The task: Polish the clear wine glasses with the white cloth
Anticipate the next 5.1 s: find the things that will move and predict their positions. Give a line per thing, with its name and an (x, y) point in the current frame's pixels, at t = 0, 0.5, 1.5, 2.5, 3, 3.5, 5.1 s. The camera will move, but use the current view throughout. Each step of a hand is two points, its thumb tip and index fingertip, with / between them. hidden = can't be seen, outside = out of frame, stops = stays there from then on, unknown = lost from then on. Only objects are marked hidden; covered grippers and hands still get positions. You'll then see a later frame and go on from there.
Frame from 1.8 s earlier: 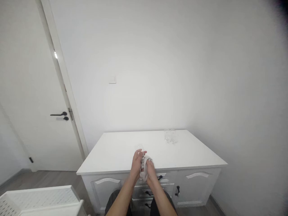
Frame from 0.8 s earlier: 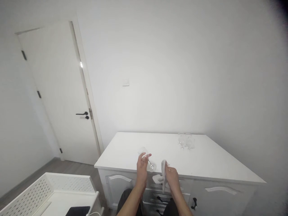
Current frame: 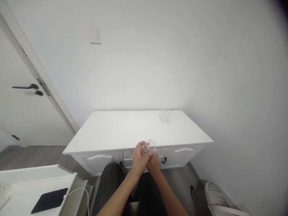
white cloth: (162, 150) (174, 139) (177, 139) (173, 142) (164, 135) (159, 135) (159, 137)
clear wine glass: (150, 148) (176, 125) (174, 119) stops
left hand: (152, 154)/(146, 143) (129, 138)/(127, 133) (129, 138)/(128, 133) (130, 135)/(123, 140) (118, 129)/(112, 136) (121, 133)/(113, 137) (122, 130)/(118, 135)
right hand: (141, 154)/(141, 156) (173, 127)/(173, 129) (172, 128)/(173, 129) (161, 135)/(162, 136) (155, 130)/(158, 129) (156, 132)/(159, 133) (154, 135)/(153, 134)

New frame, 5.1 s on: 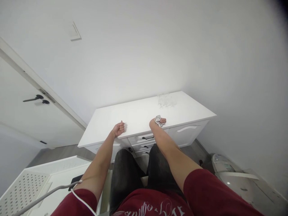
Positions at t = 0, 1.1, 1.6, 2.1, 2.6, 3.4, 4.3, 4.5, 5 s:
white cloth: (159, 121) (158, 120) (158, 121) (165, 121) (172, 122) (174, 117) (172, 117) (173, 117) (168, 118)
group of clear wine glasses: (165, 100) (165, 100) (165, 100) (165, 100) (165, 100) (165, 100) (163, 99) (163, 99) (158, 101)
left hand: (123, 121)/(120, 125) (123, 124)/(118, 126) (123, 124)/(118, 126) (123, 123)/(118, 126) (124, 123)/(119, 126) (159, 112)/(157, 107) (162, 107)/(161, 105) (162, 108)/(161, 105) (157, 110)/(156, 107)
right hand: (154, 120)/(153, 119) (158, 115)/(160, 115) (151, 117)/(156, 116) unknown

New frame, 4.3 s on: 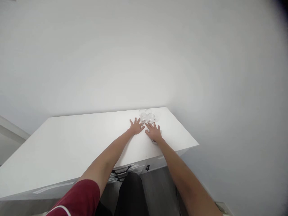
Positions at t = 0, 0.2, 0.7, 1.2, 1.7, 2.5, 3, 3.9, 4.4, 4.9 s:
white cloth: (155, 140) (155, 140) (150, 142) (123, 148) (82, 156) (74, 160) (80, 162) (119, 143) (122, 158) (97, 203)
clear wine glass: hidden hidden hidden hidden hidden hidden (36, 146) (34, 147) (65, 170) (79, 195)
group of clear wine glasses: (147, 117) (147, 117) (140, 120) (108, 126) (50, 141) (36, 145) stops
left hand: (145, 127)/(144, 122) (145, 127)/(144, 122) (138, 129)/(137, 124) unknown
right hand: (146, 130)/(146, 124) (146, 130)/(146, 124) (140, 133)/(139, 126) (112, 141)/(110, 133) (63, 157)/(62, 147) (53, 159)/(51, 149) (61, 160)/(60, 148) (118, 144)/(122, 142) (124, 157)/(124, 157) (102, 196)/(108, 182)

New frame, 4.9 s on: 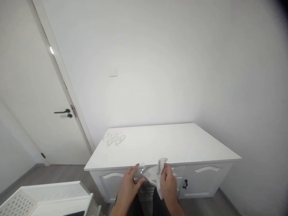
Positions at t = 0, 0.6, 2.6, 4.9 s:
white cloth: (157, 175) (175, 180) (156, 208) (160, 195)
clear wine glass: (141, 173) (138, 178) (145, 204) (151, 192)
left hand: (142, 179)/(139, 165) (140, 184)/(137, 170) (139, 179)/(138, 189) unknown
right hand: (161, 167)/(160, 166) (170, 179)/(172, 177) (159, 206)/(158, 205) (165, 183)/(162, 179)

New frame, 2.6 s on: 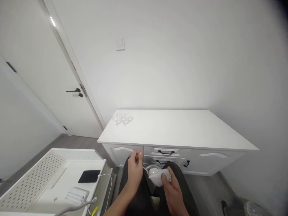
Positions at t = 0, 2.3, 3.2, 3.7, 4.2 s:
white cloth: (159, 175) (164, 167) (167, 163) (162, 155) (175, 150)
clear wine glass: (149, 171) (155, 163) (156, 163) (156, 159) (150, 151)
right hand: (162, 174)/(161, 174) (170, 159)/(167, 155) (164, 178)/(159, 174) (163, 151)/(162, 152) (184, 147)/(176, 142)

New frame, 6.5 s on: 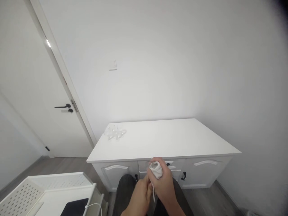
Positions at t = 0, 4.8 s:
clear wine glass: (153, 173) (145, 177)
left hand: (155, 180)/(155, 185) (145, 174)/(143, 176)

